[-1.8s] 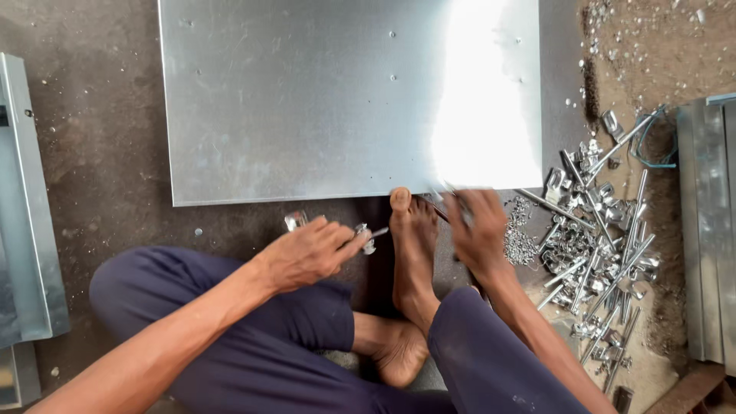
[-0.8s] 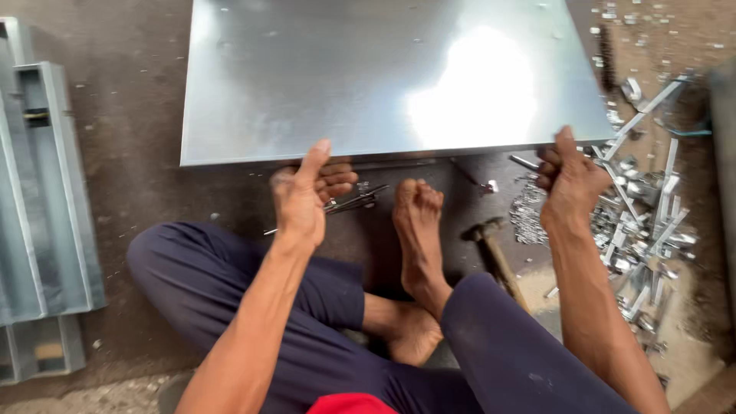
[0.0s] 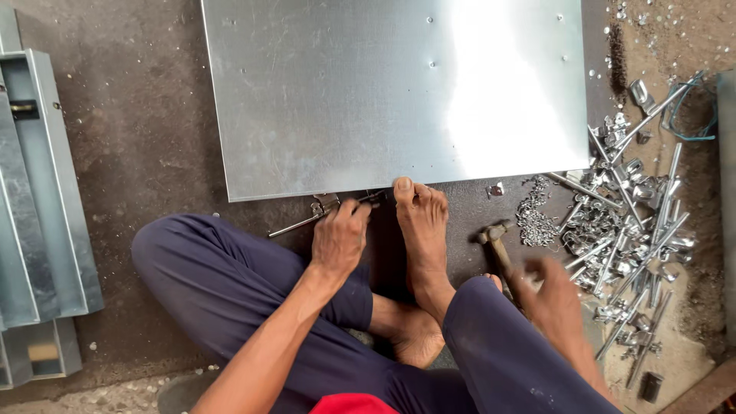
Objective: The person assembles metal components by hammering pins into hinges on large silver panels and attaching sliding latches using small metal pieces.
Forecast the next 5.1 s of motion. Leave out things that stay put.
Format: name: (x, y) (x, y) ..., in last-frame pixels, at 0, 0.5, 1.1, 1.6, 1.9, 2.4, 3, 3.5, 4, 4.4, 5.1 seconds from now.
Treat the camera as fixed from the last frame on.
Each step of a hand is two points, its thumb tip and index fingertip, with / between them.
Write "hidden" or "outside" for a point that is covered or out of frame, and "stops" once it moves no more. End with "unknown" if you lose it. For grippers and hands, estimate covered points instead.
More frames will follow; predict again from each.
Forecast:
wooden-handled hammer: (506, 262) (525, 268) (461, 220) (477, 221) (461, 227) (470, 225) (572, 254) (528, 226) (593, 249) (529, 242) (561, 210)
round-headed steel punch: hidden hidden (399, 257) (387, 215) (376, 181) (407, 166) (411, 167) (431, 161) (434, 159) (417, 178) (457, 148)
sliding latch rod with hasp: (322, 215) (330, 223) (316, 236) stops
left hand: (365, 217)/(364, 206) (355, 229)/(363, 210) (388, 246)/(364, 252) (384, 269)/(385, 256) (380, 205)/(381, 192) (401, 170)/(403, 160) (407, 171)/(411, 165) (432, 171)/(429, 162) (432, 166)/(431, 157) (404, 177)/(405, 173) (454, 157)/(453, 148)
right hand: (513, 274)/(527, 267) (519, 309)/(527, 284) (472, 261)/(474, 235) (484, 265)/(492, 238) (412, 206)/(411, 217) (486, 272)/(487, 245) (514, 279)/(514, 249) (522, 285)/(524, 256) (521, 277)/(517, 252) (507, 295)/(510, 263) (534, 270)/(524, 261)

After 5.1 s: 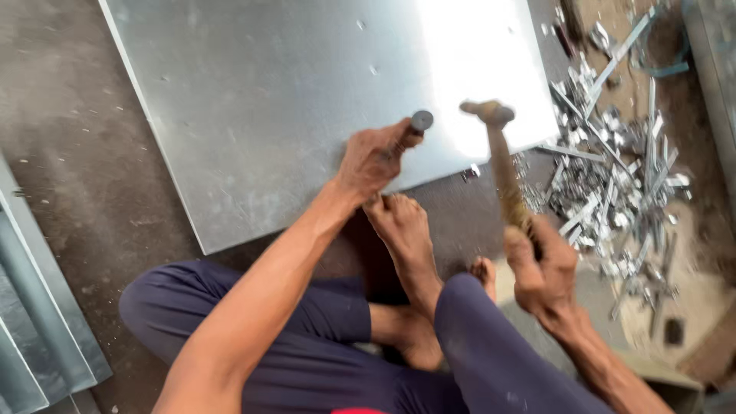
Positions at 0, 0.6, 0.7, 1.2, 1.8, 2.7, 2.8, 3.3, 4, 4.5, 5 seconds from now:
wooden-handled hammer: (506, 175) (519, 216) (504, 186) (530, 204) (482, 201) (406, 152) (384, 163) (404, 130) (422, 129) (476, 100) (447, 191)
round-headed steel punch: (416, 129) (422, 136) (410, 131) (421, 150) (412, 155) (150, 153) (206, 128) (345, 110) (317, 99) (360, 104) (335, 100)
left hand: (417, 138)/(414, 130) (419, 140)/(418, 134) (415, 134)/(416, 129) (422, 158)/(418, 151) (413, 154)/(415, 150) (178, 154)/(180, 149) (225, 127)/(226, 119) (348, 115)/(346, 115) (337, 109)/(345, 106) (366, 112)/(359, 109) (336, 105)/(342, 105)
right hand: (515, 234)/(507, 227) (516, 246)/(513, 239) (511, 249)/(508, 238) (527, 265)/(522, 242) (513, 255)/(512, 240) (454, 210)/(456, 196) (433, 212)/(437, 194) (466, 199)/(465, 190) (460, 202)/(461, 193) (468, 196)/(471, 193) (473, 250)/(473, 238)

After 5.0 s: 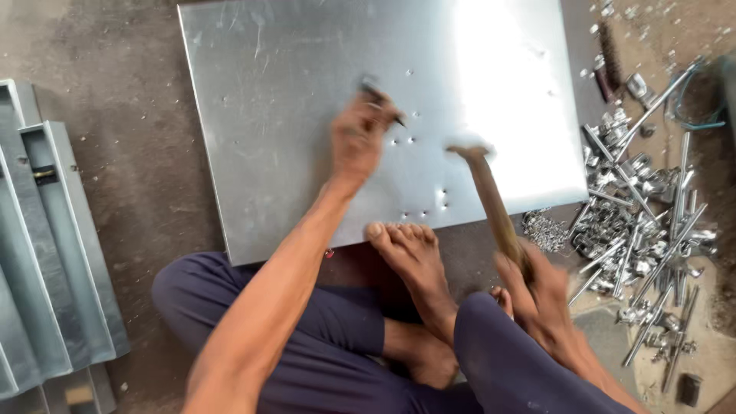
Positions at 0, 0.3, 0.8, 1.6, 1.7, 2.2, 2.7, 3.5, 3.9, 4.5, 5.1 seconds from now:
large silver metal tray panel: (382, 103) (382, 103) (382, 103) (382, 103) (382, 103) (382, 103) (382, 103) (382, 103) (382, 103) (352, 42) outside
wooden-handled hammer: (492, 207) (500, 275) (484, 276) stops
round-headed steel punch: (381, 101) (333, 265) (351, 270) (379, 277) stops
sliding latch rod with hasp: (289, 251) (289, 251) (350, 242) (354, 247) (325, 257) stops
small silver latch bracket: hidden hidden hidden (343, 245) (342, 243) (359, 229) (403, 199) (408, 183) (406, 160) (408, 146) hidden
left hand: (382, 107)/(387, 107) (348, 254)/(346, 251) (346, 246)/(319, 209) (342, 253)/(342, 237) (337, 252)/(336, 233) (355, 241)/(354, 231) (400, 221)/(402, 201) (392, 183)/(394, 173) (391, 160)/(394, 157) (320, 206)/(326, 207) (542, 264)/(580, 248)
right hand: (500, 265)/(500, 253) (524, 313)/(536, 295) (534, 221)/(531, 199) (552, 191)/(550, 185) (551, 192)/(549, 185) (486, 209)/(490, 207) (414, 216)/(413, 208) (427, 183)/(432, 173) (423, 158)/(422, 147) (397, 192)/(397, 152) outside

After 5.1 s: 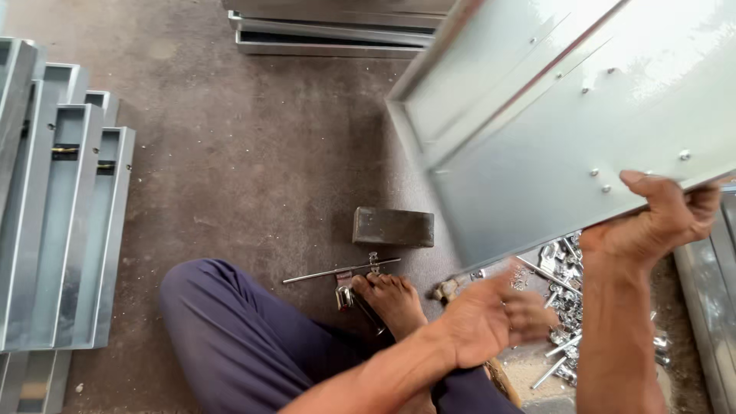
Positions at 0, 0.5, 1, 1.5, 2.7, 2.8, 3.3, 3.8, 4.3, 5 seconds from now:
large silver metal tray panel: (581, 98) (390, 145) (366, 112) (361, 131) (361, 141) (361, 145) (362, 140) (358, 129) (373, 133) (398, 122)
wooden-handled hammer: (460, 305) (460, 305) (460, 305) (460, 305) (445, 254) (455, 252) (518, 225) (439, 246) (469, 163) (438, 231)
rectangular steel anvil block: (393, 228) (400, 223) (406, 218) hidden hidden hidden hidden hidden hidden hidden
left hand: (510, 253)/(535, 260) (373, 229)/(377, 237) (370, 179)/(375, 184) (376, 213)/(378, 216) (396, 237)/(381, 221) (395, 239)/(381, 224) (395, 238)/(379, 221) (396, 234)/(377, 216) (395, 217)/(394, 221) (394, 216)/(380, 203)
right hand: (619, 184)/(657, 172) (454, 228)/(435, 219) (388, 238)/(415, 187) (461, 209)/(459, 207) (467, 301)/(459, 304) (464, 295)/(459, 305) (483, 287)/(476, 286) (464, 275)/(465, 285) (452, 210)/(465, 199) (461, 273)/(459, 278)

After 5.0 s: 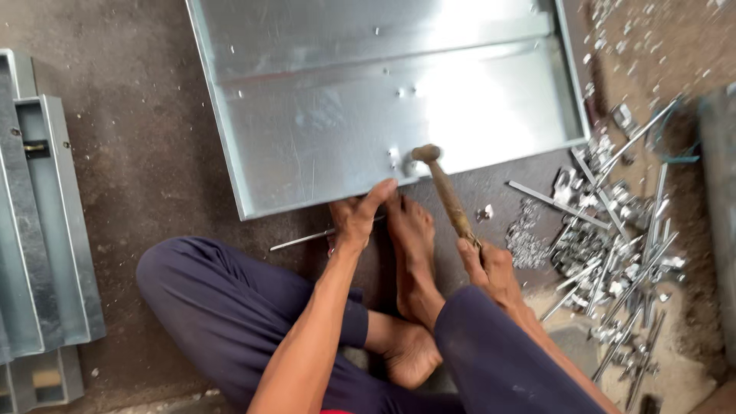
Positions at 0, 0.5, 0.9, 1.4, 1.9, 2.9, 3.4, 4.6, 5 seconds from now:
large silver metal tray panel: (391, 69) (398, 66) (425, 55) (424, 72) (424, 72) (424, 72) (424, 72) hidden (461, 69)
wooden-handled hammer: (450, 201) (582, 276) (508, 253) (493, 273) stops
small silver latch bracket: (484, 213) (484, 213) (484, 213) (505, 220) (481, 217) (476, 207) (468, 220) outside hidden
left hand: (395, 187)/(378, 169) (392, 190)/(373, 171) (407, 191)/(390, 196) (494, 219)/(507, 214) (480, 226)/(480, 209) (470, 219)/(472, 213) (463, 220)/(468, 212) unknown
right hand: (477, 245)/(474, 248) (527, 260)/(516, 265) (514, 272)/(518, 271) (539, 224)/(545, 216) (545, 207)/(543, 202) (489, 220)/(488, 214) (478, 225)/(477, 204) outside (516, 126)/(476, 111)

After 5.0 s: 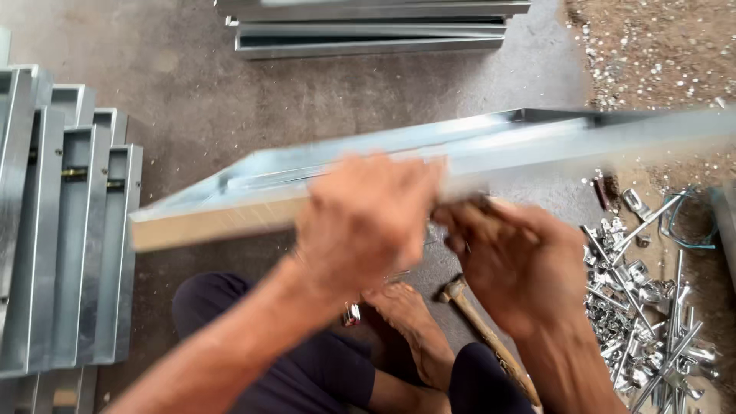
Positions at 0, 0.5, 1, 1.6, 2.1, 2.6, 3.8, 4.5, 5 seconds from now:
large silver metal tray panel: (443, 155) (427, 179) (414, 179) (417, 185) (426, 189) (429, 187) (459, 184) (436, 160) (433, 156)
wooden-handled hammer: (485, 334) (485, 334) (485, 334) (477, 336) (467, 299) (461, 289) hidden (485, 317) (485, 306)
rectangular steel anvil block: hidden hidden hidden hidden hidden hidden (456, 275) (415, 261) (415, 261)
left hand: (416, 177)/(424, 155) (407, 250)/(414, 244) (419, 276)/(417, 266) (419, 291)/(409, 272) (422, 294)/(411, 276) (421, 293)/(414, 278) (428, 228)/(433, 227) (396, 240)/(418, 241) (321, 197)/(296, 213)
right hand: (486, 197)/(459, 186) (456, 247)/(454, 246) (489, 270)/(513, 262) (496, 366)/(510, 358) (496, 346)/(492, 352) (494, 331)/(501, 351) (434, 270)/(448, 246) (427, 257)/(437, 233) (496, 334)/(507, 308)

